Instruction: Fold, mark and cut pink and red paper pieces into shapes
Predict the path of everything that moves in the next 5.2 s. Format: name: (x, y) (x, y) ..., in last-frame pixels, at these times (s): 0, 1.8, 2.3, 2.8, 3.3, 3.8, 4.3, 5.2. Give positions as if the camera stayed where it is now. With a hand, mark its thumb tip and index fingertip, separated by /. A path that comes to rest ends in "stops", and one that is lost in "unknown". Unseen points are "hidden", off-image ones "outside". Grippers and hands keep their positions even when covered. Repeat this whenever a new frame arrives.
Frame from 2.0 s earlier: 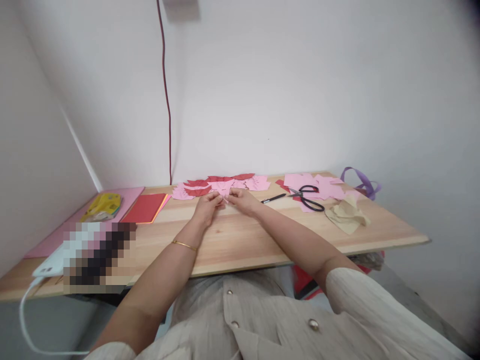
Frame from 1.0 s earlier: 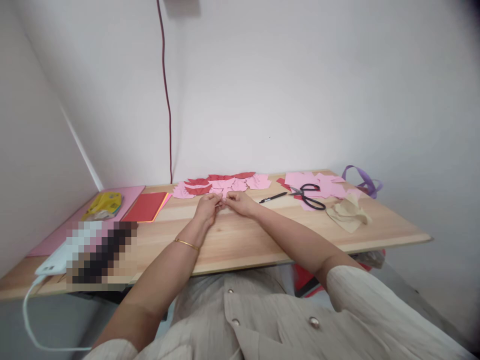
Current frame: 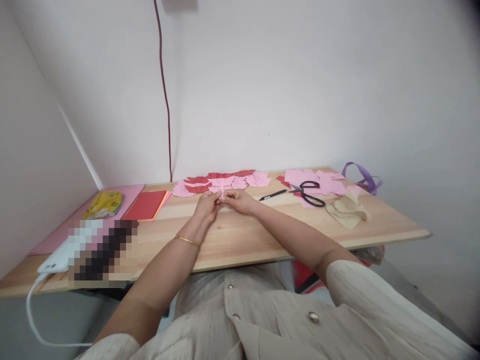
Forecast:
left hand: (223, 191)/(216, 197) (227, 192)/(223, 197) (230, 197)/(228, 198) (226, 199)/(225, 201) (226, 193)/(221, 193) stops
right hand: (221, 199)/(223, 204) (229, 186)/(229, 192) (226, 195)/(226, 193) (229, 185)/(229, 191) (226, 193)/(226, 193) (226, 192)/(226, 194) (227, 190)/(230, 194) (228, 190)/(231, 194)

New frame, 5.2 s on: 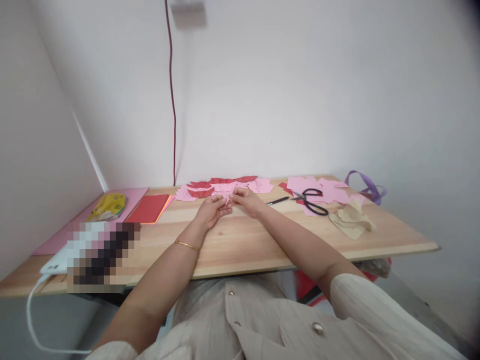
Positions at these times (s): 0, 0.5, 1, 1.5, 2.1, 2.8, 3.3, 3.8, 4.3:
right hand: (230, 196)/(234, 200) (229, 198)/(227, 196) (229, 198)/(231, 199) (227, 199)/(229, 197) (229, 200)/(224, 199) (233, 193)/(230, 196) (229, 200)/(233, 204) stops

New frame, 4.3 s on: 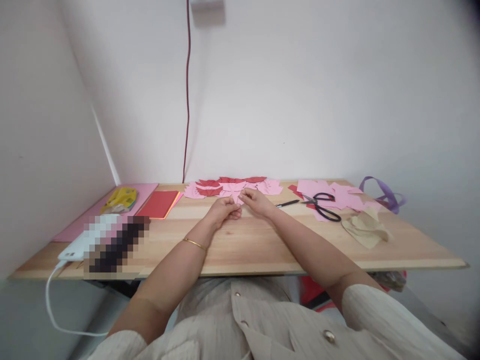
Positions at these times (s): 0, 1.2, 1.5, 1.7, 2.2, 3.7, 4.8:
left hand: (242, 204)/(237, 206) (240, 199)/(235, 201) (238, 198)/(236, 199) (236, 199)/(234, 199) (234, 196)/(228, 198) (234, 198)/(231, 199) (237, 200)/(232, 202)
right hand: (240, 195)/(243, 201) (239, 199)/(240, 202) (237, 200)/(241, 206) (237, 200)/(238, 206) (237, 206)/(237, 199) (238, 200)/(237, 199) (238, 197)/(240, 199)

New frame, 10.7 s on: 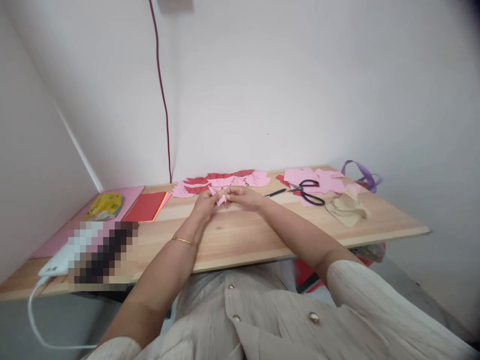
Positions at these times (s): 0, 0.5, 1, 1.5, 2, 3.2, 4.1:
right hand: (225, 197)/(226, 200) (227, 191)/(229, 192) (225, 192)/(228, 191) (226, 194)/(227, 190) (226, 194)/(226, 190) (229, 193)/(227, 193) (227, 193)/(230, 195)

